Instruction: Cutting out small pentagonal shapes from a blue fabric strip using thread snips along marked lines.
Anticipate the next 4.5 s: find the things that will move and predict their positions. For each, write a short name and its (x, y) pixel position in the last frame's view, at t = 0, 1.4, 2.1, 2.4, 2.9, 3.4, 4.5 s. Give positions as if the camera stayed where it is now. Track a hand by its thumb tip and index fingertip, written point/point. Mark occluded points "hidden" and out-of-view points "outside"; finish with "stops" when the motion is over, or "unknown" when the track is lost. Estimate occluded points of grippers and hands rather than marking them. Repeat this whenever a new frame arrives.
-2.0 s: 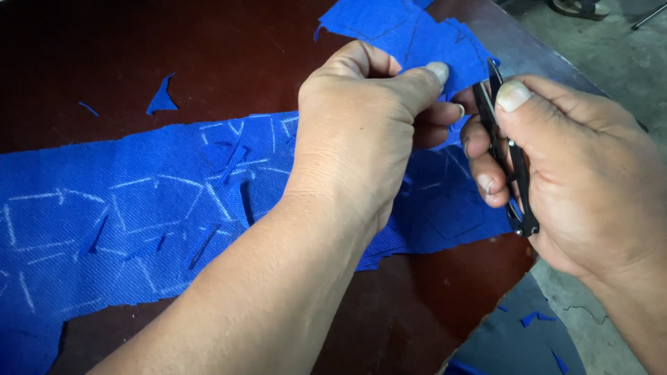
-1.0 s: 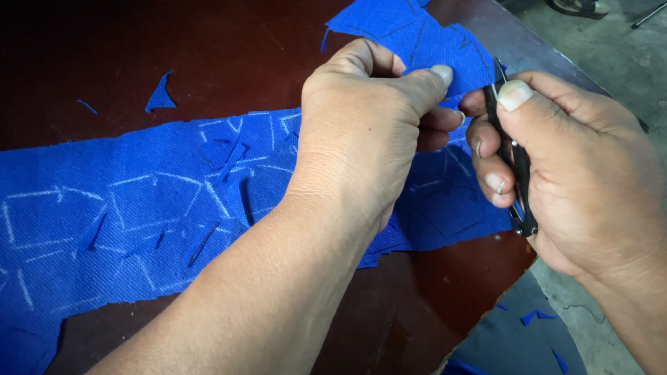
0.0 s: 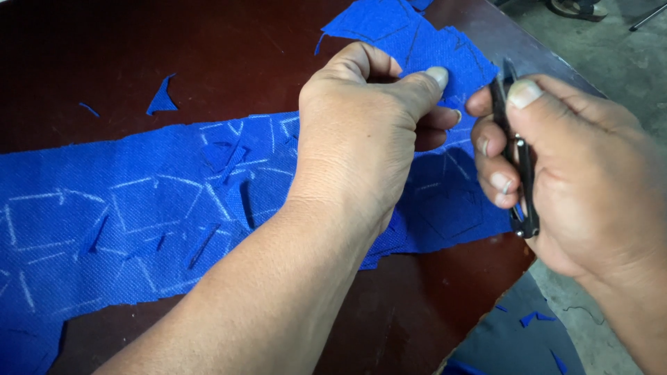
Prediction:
small blue fabric piece: (423, 44) (423, 46) (425, 44) (427, 46) (437, 50) (437, 51) (441, 55)
left hand: (440, 70)/(397, 86) (446, 72)/(403, 87) (446, 74)/(403, 89) (448, 75)/(408, 89) (460, 83)/(419, 97) (462, 86)/(418, 94) (470, 95)/(427, 98)
right hand: (513, 91)/(472, 113) (493, 91)/(465, 120) (490, 94)/(466, 121) (494, 92)/(468, 123) (499, 92)/(491, 139) (496, 93)/(492, 139) (499, 89)/(492, 129)

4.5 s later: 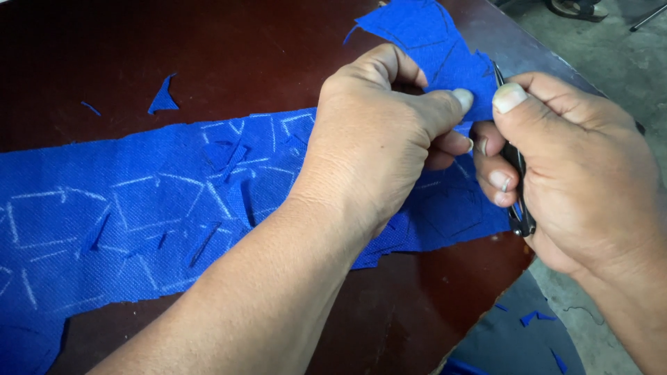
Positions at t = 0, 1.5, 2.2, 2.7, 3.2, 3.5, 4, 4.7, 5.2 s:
black thread snips: (512, 151) (503, 152) (503, 153) (502, 154) (505, 153) (505, 152) (506, 152) (503, 155) (500, 157)
small blue fabric piece: (441, 54) (439, 44) (439, 50) (427, 40) (432, 46) (439, 49) (441, 55) (430, 52) (426, 47)
left hand: (470, 94)/(427, 97) (435, 66)/(416, 81) (441, 74)/(433, 83) (435, 58)/(419, 74) (446, 68)/(413, 88) (445, 63)/(420, 97) (446, 69)/(426, 97) (435, 66)/(412, 83) (435, 57)/(402, 83)
right hand: (498, 88)/(492, 127) (500, 95)/(468, 125) (498, 96)/(469, 131) (499, 98)/(479, 140) (500, 97)/(473, 132) (502, 97)/(484, 139) (501, 97)/(485, 142) (494, 97)/(479, 142) (485, 99)/(480, 143)

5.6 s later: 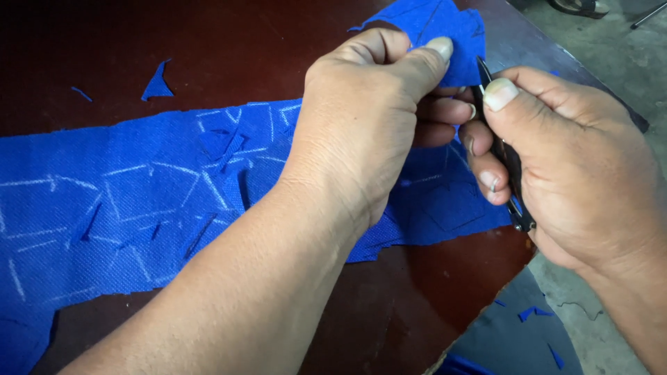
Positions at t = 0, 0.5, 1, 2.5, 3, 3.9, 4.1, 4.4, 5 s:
small blue fabric piece: (438, 29) (444, 28) (452, 34) (442, 45) (440, 42) (443, 42) (453, 35) (435, 37) (447, 47)
left hand: (446, 41)/(412, 76) (413, 19)/(417, 38) (441, 29)/(427, 61) (453, 83)/(433, 80) (453, 74)/(424, 88) (444, 67)/(445, 83) (445, 43)/(444, 58) (420, 44)/(423, 53) (431, 51)/(413, 73)
right hand: (488, 85)/(478, 129) (501, 80)/(462, 110) (494, 84)/(475, 124) (504, 88)/(491, 130) (503, 88)/(487, 130) (496, 86)/(476, 124) (497, 88)/(469, 122) (493, 92)/(452, 115) (484, 91)/(451, 118)

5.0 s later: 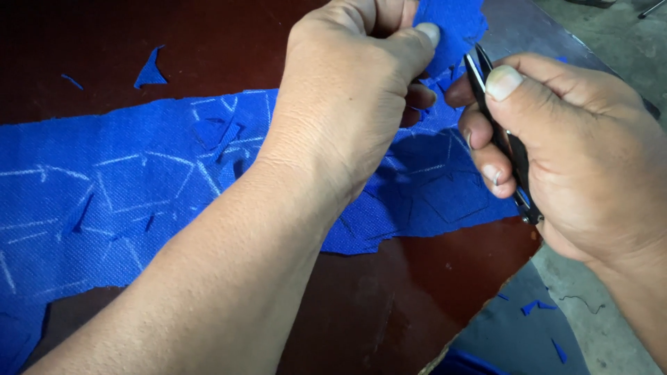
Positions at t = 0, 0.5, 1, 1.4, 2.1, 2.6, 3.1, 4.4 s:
black thread snips: (503, 135) (506, 134) (504, 136) (505, 134) (506, 137) (507, 135) (505, 137) (515, 128)
left hand: (434, 31)/(415, 54) (432, 44)/(439, 49) (434, 37)/(440, 41) (429, 34)/(426, 43) (440, 38)/(449, 46) (438, 38)/(425, 46) (441, 40)/(444, 35) (455, 15)/(460, 29)
right hand: (489, 74)/(455, 105) (497, 70)/(458, 102) (485, 75)/(457, 109) (490, 72)/(456, 107) (482, 75)/(456, 111) (489, 71)/(460, 107) (481, 76)/(457, 109) (518, 69)/(469, 90)

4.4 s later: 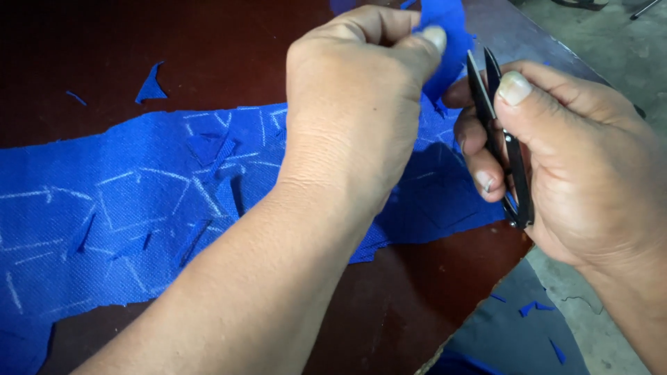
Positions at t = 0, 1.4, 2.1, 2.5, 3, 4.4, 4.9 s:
black thread snips: (501, 139) (507, 130) (506, 130) (506, 131) (515, 125) (496, 133) (499, 129)
small blue fabric piece: (444, 37) (406, 33) (416, 35) (418, 36) (412, 36) (436, 32) (435, 35)
left hand: (439, 33)/(443, 46) (459, 60)/(428, 76) (481, 70)/(451, 92) (485, 70)/(459, 94) (467, 61)/(433, 74) (455, 53)/(416, 87) (449, 45)/(415, 81)
right hand: (501, 83)/(456, 102) (500, 69)/(493, 120) (494, 68)/(476, 114) (494, 69)/(477, 113) (532, 57)/(485, 92) (480, 76)/(469, 115) (494, 70)/(473, 101)

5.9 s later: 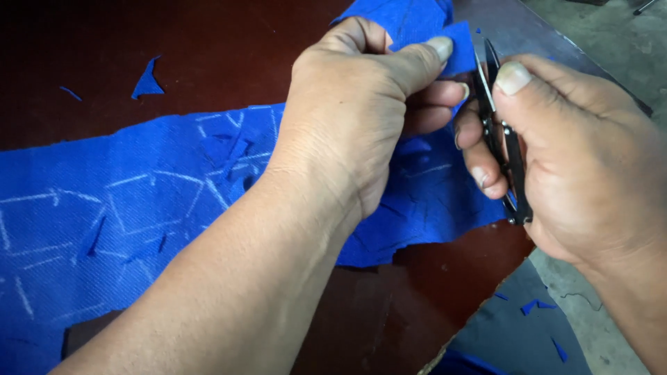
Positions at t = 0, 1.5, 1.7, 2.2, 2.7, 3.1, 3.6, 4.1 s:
black thread snips: (500, 132) (509, 134) (509, 127) (521, 125) (527, 129) (517, 137) (551, 122) (514, 142)
small blue fabric piece: (419, 27) (436, 35) (426, 30) (444, 34) (458, 44) (461, 40) (486, 51) (456, 50)
left hand: (445, 47)/(389, 54) (479, 53)/(427, 65) (463, 48)/(410, 73) (453, 60)/(420, 81) (460, 52)/(452, 66) (452, 55)/(461, 67) (428, 93)/(444, 85) (444, 43)/(444, 52)
right hand: (503, 72)/(469, 115) (498, 63)/(479, 102) (511, 61)/(475, 99) (532, 61)/(477, 86) (541, 66)/(482, 88) (527, 83)/(473, 91) (591, 64)/(520, 71) (524, 86)/(468, 99)

